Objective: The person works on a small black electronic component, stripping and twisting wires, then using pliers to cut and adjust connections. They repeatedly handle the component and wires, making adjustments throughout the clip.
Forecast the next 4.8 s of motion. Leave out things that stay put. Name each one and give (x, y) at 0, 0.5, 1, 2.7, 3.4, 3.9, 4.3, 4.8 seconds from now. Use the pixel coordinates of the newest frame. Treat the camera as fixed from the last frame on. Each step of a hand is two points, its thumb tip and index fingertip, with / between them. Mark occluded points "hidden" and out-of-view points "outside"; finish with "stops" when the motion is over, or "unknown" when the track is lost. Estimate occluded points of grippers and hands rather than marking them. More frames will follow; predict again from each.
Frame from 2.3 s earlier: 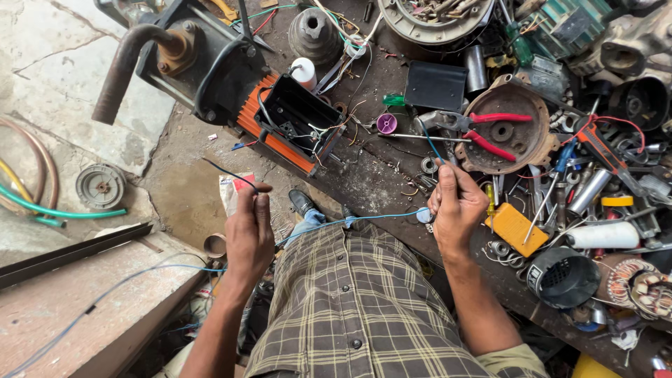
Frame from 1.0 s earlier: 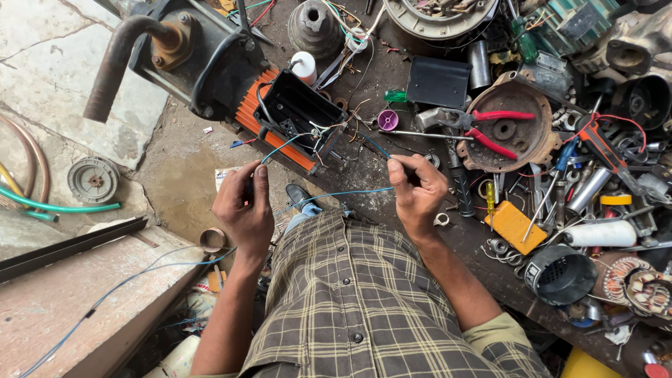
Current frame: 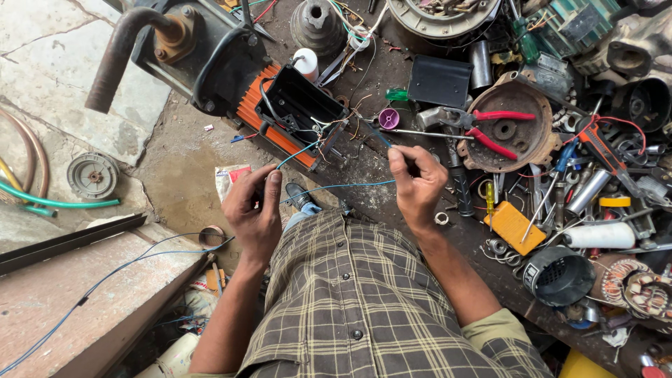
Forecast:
blue test cable with yellow plug: (352, 186) (353, 185) (346, 209) (196, 305) (283, 253) outside (501, 44) (501, 44)
twisted copper wire lead: (352, 111) (352, 111) (352, 111) (352, 111) (352, 111) (352, 111) (371, 69) (372, 81)
left hand: (277, 174)/(274, 169) (275, 174)/(272, 168) (217, 218)/(222, 217) (165, 331)/(168, 326) (156, 166)/(167, 160) outside (341, 28)/(347, 15) (345, 13)/outside
right hand: (391, 151)/(391, 149) (402, 154)/(401, 152) (380, 185)/(378, 177) unknown

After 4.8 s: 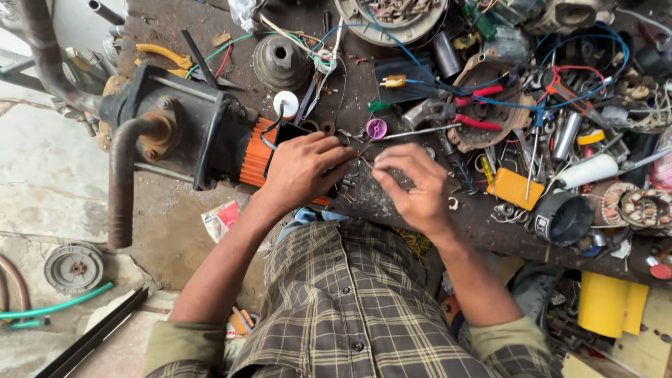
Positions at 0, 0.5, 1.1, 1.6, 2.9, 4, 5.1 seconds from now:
twisted copper wire lead: (362, 156) (348, 143) (344, 153) (344, 150) (351, 168) (352, 150) (341, 152)
left hand: (349, 166)/(349, 151) (342, 173)/(347, 165) (343, 176)/(343, 168) (344, 175)/(341, 166) (339, 173)/(341, 162) (340, 172)/(319, 165) (336, 174)/(327, 159)
right hand: (378, 167)/(381, 162) (359, 142)/(361, 132) (354, 150)/(358, 143) (353, 144)/(359, 138) (359, 166)/(363, 160) (362, 125)/(369, 117) (345, 166)/(344, 151)

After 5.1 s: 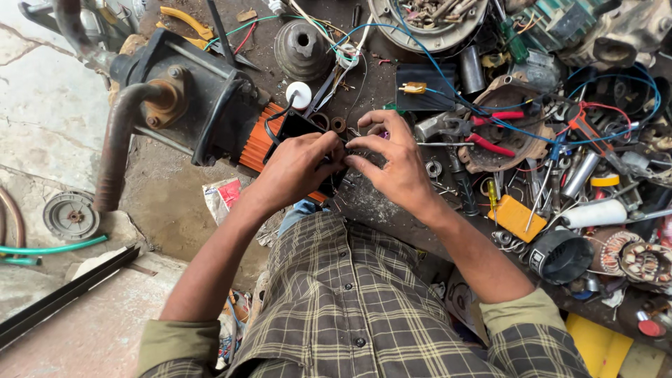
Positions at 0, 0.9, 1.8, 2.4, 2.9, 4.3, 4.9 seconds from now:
twisted copper wire lead: (346, 148) (353, 154) (342, 159) (353, 124) (378, 143) (363, 136) (363, 136)
twisted copper wire lead: (339, 200) (339, 200) (339, 200) (339, 200) (339, 200) (348, 172) (341, 177)
left hand: (339, 169)/(333, 152) (340, 170)/(333, 161) (334, 165)/(325, 156) (337, 158)/(330, 151) (331, 151)/(330, 146) (338, 177)/(342, 166) (338, 181)/(340, 171)
right hand: (350, 163)/(351, 147) (355, 140)/(356, 131) (357, 181)/(362, 179) (367, 105)/(373, 98) (403, 145)/(405, 146) (357, 179)/(358, 172) (345, 184)/(350, 179)

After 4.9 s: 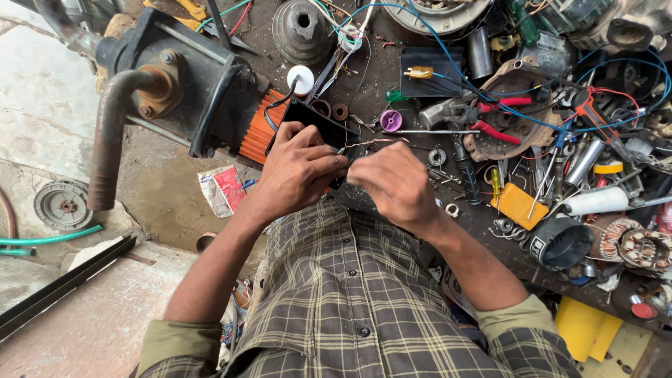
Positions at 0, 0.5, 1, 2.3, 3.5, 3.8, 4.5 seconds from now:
twisted copper wire lead: (348, 173) (351, 168) (355, 168) (359, 180) (356, 175) (355, 172) (362, 167)
right hand: (352, 180)/(357, 175) (356, 166)/(363, 162) (361, 167)/(368, 162) (369, 198)/(375, 195) (360, 177)/(362, 166) (360, 176)/(365, 170) (367, 164)/(371, 161)

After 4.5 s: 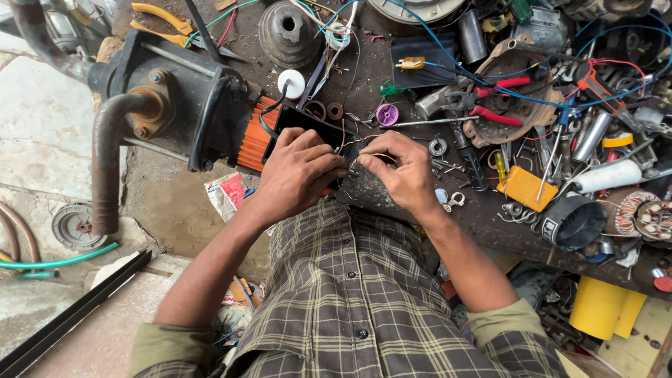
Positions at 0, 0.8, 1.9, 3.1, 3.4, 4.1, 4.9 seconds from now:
twisted copper wire lead: (355, 162) (345, 177) (348, 181) (354, 177) (376, 173) (347, 181) (361, 170)
right hand: (361, 158)/(364, 155) (349, 189)/(353, 185) (360, 193)/(363, 188) (367, 183)/(365, 181) (417, 161)/(414, 160) (349, 189)/(347, 177) (384, 169)/(387, 167)

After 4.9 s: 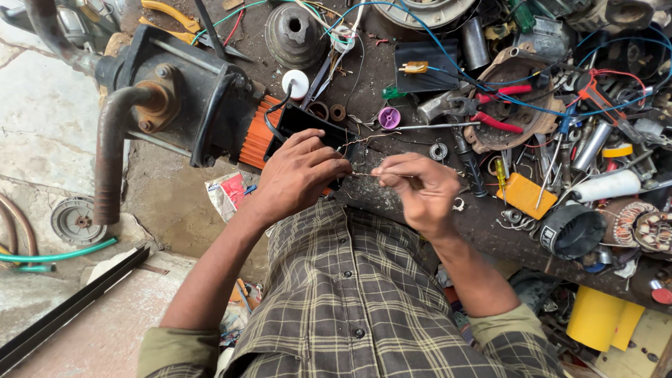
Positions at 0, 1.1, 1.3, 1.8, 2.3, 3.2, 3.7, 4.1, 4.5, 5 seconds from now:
twisted copper wire lead: (363, 174) (353, 174) (353, 178) (371, 157) (350, 169) (362, 180) (358, 170) (358, 173) (371, 160) (371, 173)
left hand: (333, 179)/(346, 167) (338, 178)/(343, 167) (334, 179)/(343, 166) (335, 177)/(343, 167) (336, 174)/(338, 165) (335, 177)/(339, 169) (325, 190)/(323, 178) (334, 179)/(330, 166) (341, 178)/(345, 166) (335, 173)/(345, 162)
right hand: (386, 174)/(389, 172) (357, 173)/(358, 171) (360, 178)/(357, 180) (392, 142)/(390, 142) (344, 185)/(349, 163) (360, 190)/(360, 168) (365, 171)/(365, 166) (361, 177)/(362, 171) (359, 187)/(361, 183) (365, 174)/(370, 169)

